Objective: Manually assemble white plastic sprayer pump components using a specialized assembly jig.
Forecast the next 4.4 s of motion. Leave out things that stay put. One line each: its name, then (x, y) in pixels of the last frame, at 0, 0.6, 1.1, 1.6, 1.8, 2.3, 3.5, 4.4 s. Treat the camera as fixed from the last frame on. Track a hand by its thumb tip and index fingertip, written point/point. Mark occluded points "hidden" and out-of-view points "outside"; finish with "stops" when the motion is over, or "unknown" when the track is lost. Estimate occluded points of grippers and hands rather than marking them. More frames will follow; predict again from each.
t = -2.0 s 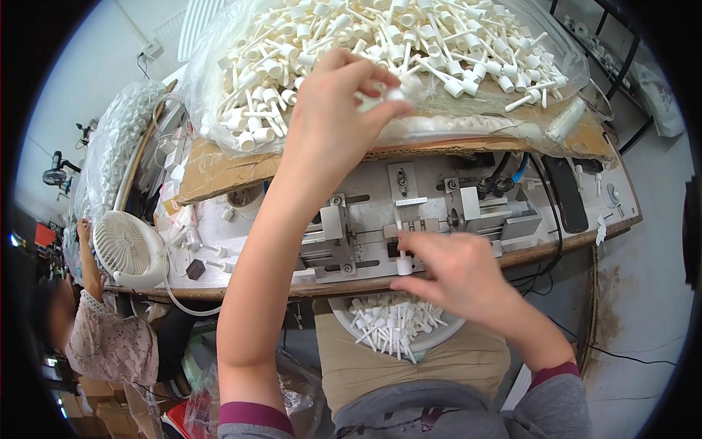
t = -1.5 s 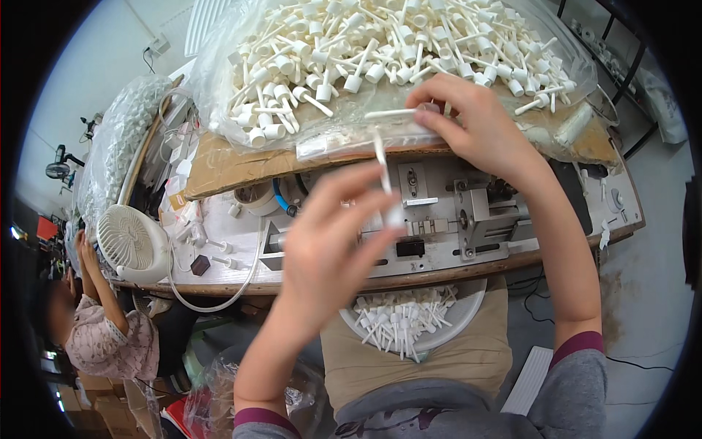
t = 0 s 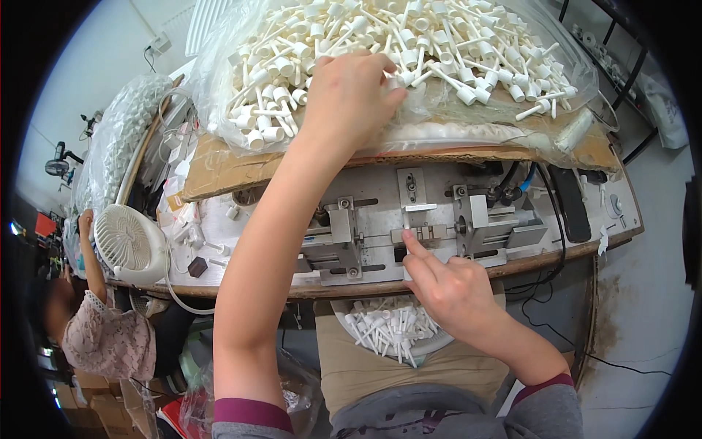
white plastic pump stem: (393, 80) (413, 254) (410, 243) (411, 237) hidden hidden hidden hidden
white plastic pump stem: hidden hidden (390, 85) (444, 79) (431, 99) (503, 122) hidden hidden
white plastic pump stem: hidden hidden hidden hidden hidden (416, 93) (404, 252) hidden
white plastic pump stem: hidden hidden hidden hidden hidden hidden (408, 105) (417, 235)
left hand: (393, 90)/(389, 73) (410, 294)/(414, 268) (412, 286)/(414, 266) (414, 285)/(412, 262) (424, 274)/(419, 239) (422, 124)/(419, 99) (403, 291)/(407, 266) (419, 271)/(414, 230)
right hand: (417, 287)/(418, 267) (322, 98)/(331, 45) (388, 98)/(374, 77) (439, 69)/(435, 59) (455, 74)/(457, 52) (506, 162)/(494, 126) (427, 101)/(409, 76) (437, 269)/(434, 248)

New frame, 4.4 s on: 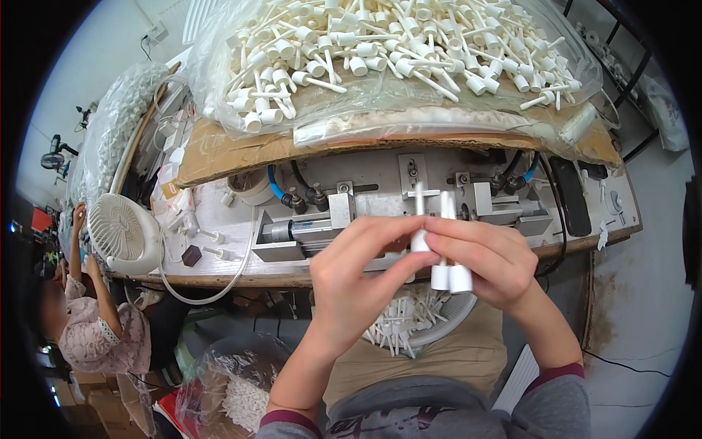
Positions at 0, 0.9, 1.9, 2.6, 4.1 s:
white plastic pump stem: (420, 222) (410, 232) hidden hidden hidden
white plastic pump stem: (442, 250) (463, 266) (413, 239) hidden hidden
white plastic pump stem: (458, 252) (479, 286) (442, 246) (410, 234) hidden
white plastic pump stem: hidden hidden hidden (409, 80) (410, 221)
left hand: (421, 260)/(418, 217) (435, 294)/(433, 258) (413, 219)/(408, 189) (411, 90)/(402, 72) (414, 272)/(415, 254)
right hand: (441, 258)/(438, 235) (464, 283)/(462, 259) (446, 286)/(448, 264) (415, 275)/(416, 249) (441, 57)/(441, 58)

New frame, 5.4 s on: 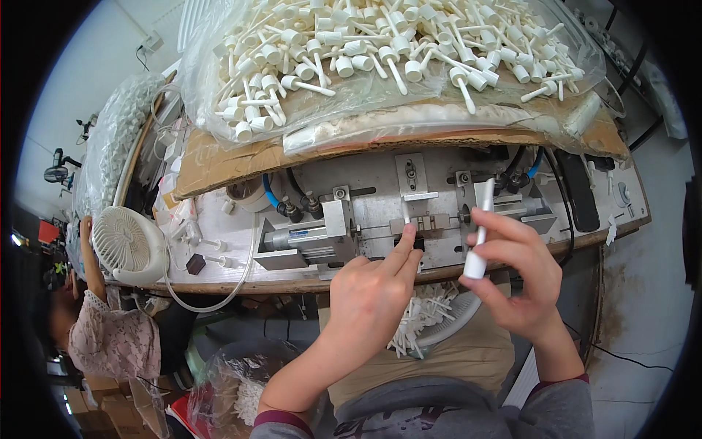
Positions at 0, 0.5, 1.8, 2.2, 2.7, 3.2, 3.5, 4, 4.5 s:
white plastic pump stem: (480, 233) (410, 240) hidden hidden hidden hidden hidden hidden hidden
white plastic pump stem: hidden (421, 74) (412, 228) hidden hidden hidden hidden hidden hidden
white plastic pump stem: hidden hidden hidden (416, 144) (413, 244) (408, 220) (409, 245) hidden hidden
white plastic pump stem: hidden hidden hidden (439, 158) (466, 204) (462, 232) (428, 250) (411, 223) (420, 277)
white plastic pump stem: hidden hidden (456, 71) (471, 150) (504, 208) (500, 242) (467, 266) (507, 270) (429, 246)
left hand: (406, 276)/(414, 254) (427, 82)/(421, 58) (415, 277)/(415, 251) (457, 199)/(444, 150) (413, 284)/(417, 260) (421, 279)/(425, 245) (426, 297)/(429, 269) (409, 277)/(414, 255) (410, 329)/(416, 307)
right hand: (465, 280)/(477, 248) (429, 282)/(427, 266) (463, 82)/(463, 69) (467, 179)/(443, 158) (492, 227)/(472, 202) (486, 262)/(472, 231) (457, 279)/(448, 259) (484, 299)/(485, 241) (438, 282)/(430, 261)

